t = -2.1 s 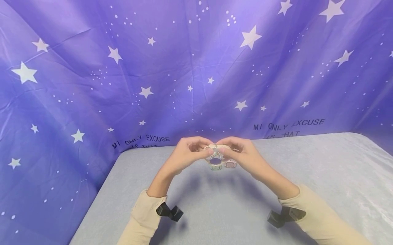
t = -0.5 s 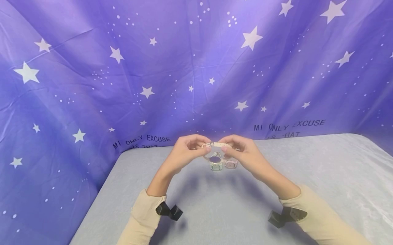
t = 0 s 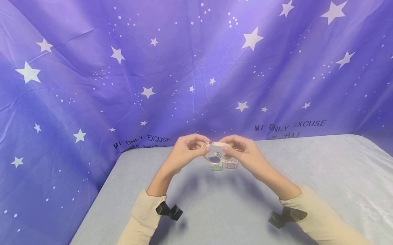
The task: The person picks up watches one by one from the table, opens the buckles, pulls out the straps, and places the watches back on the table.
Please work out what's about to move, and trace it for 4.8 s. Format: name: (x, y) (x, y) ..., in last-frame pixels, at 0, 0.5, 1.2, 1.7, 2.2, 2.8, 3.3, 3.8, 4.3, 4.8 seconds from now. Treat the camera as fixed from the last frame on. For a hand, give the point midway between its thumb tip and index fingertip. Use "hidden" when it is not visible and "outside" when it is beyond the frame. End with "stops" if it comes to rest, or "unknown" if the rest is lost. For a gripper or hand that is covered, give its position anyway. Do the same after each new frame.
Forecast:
cream wristwatch: (214, 154) (209, 155) (196, 151) (180, 152) (178, 158) (178, 165) stops
left hand: (212, 148) (209, 143) (201, 136) (184, 139) (181, 148) (179, 155) stops
right hand: (224, 146) (227, 142) (219, 135) (204, 134) (198, 143) (195, 152) (193, 154) (191, 155) stops

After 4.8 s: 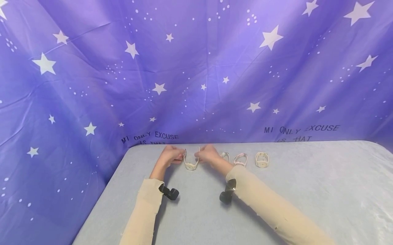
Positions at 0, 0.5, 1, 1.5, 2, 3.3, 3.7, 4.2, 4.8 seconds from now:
mint green wristwatch: (225, 158) (225, 158) (225, 158) (227, 162) (225, 162) (226, 160) (224, 155) (222, 147) (225, 146)
left hand: (187, 154) (194, 136) (219, 149) (224, 160) (224, 161) (224, 161) (221, 157) (216, 149) (217, 147)
right hand: (200, 156) (205, 142) (223, 151) (231, 158) (231, 161) (231, 162) (228, 154) (225, 146) (227, 146)

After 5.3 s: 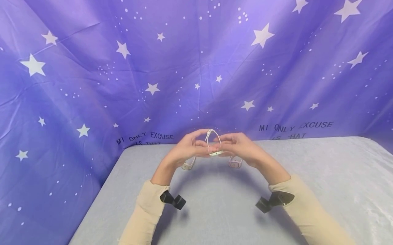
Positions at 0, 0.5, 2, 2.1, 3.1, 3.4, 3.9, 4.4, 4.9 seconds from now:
mint green wristwatch: (214, 143) (214, 139) (215, 143) (215, 144) (212, 152) stops
left hand: (215, 141) (213, 142) (217, 142) (218, 144) (219, 150) stops
right hand: (219, 145) (221, 143) (222, 138) (222, 138) (223, 147) stops

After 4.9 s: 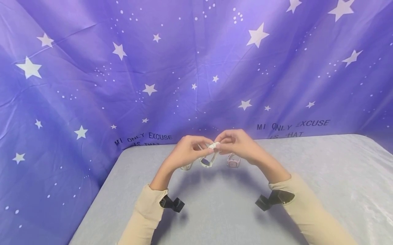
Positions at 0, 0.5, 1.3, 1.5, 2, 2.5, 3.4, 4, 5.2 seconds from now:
right hand: (218, 147) (219, 143) (219, 143) (219, 142) (219, 143) (222, 138) (219, 141) (219, 138) (224, 135)

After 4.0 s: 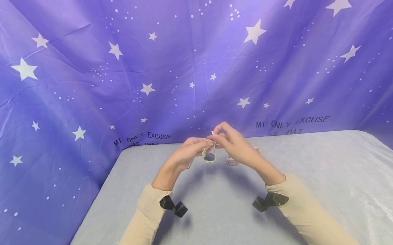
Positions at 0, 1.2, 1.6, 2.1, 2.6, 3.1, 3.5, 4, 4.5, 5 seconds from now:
right hand: (217, 137) (222, 134) (221, 136) (220, 137) (224, 132) (223, 134) (220, 136) stops

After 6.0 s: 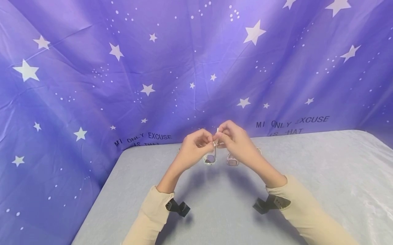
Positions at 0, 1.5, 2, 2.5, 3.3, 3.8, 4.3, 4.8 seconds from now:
mint green wristwatch: (211, 153) (209, 147) (211, 147) stops
left hand: (215, 145) (210, 140) (211, 140) (215, 140) (211, 137) (211, 138) (211, 138) (208, 136)
right hand: (221, 135) (214, 143) (216, 141) (216, 139) (216, 138) (214, 138) (215, 137) (217, 135)

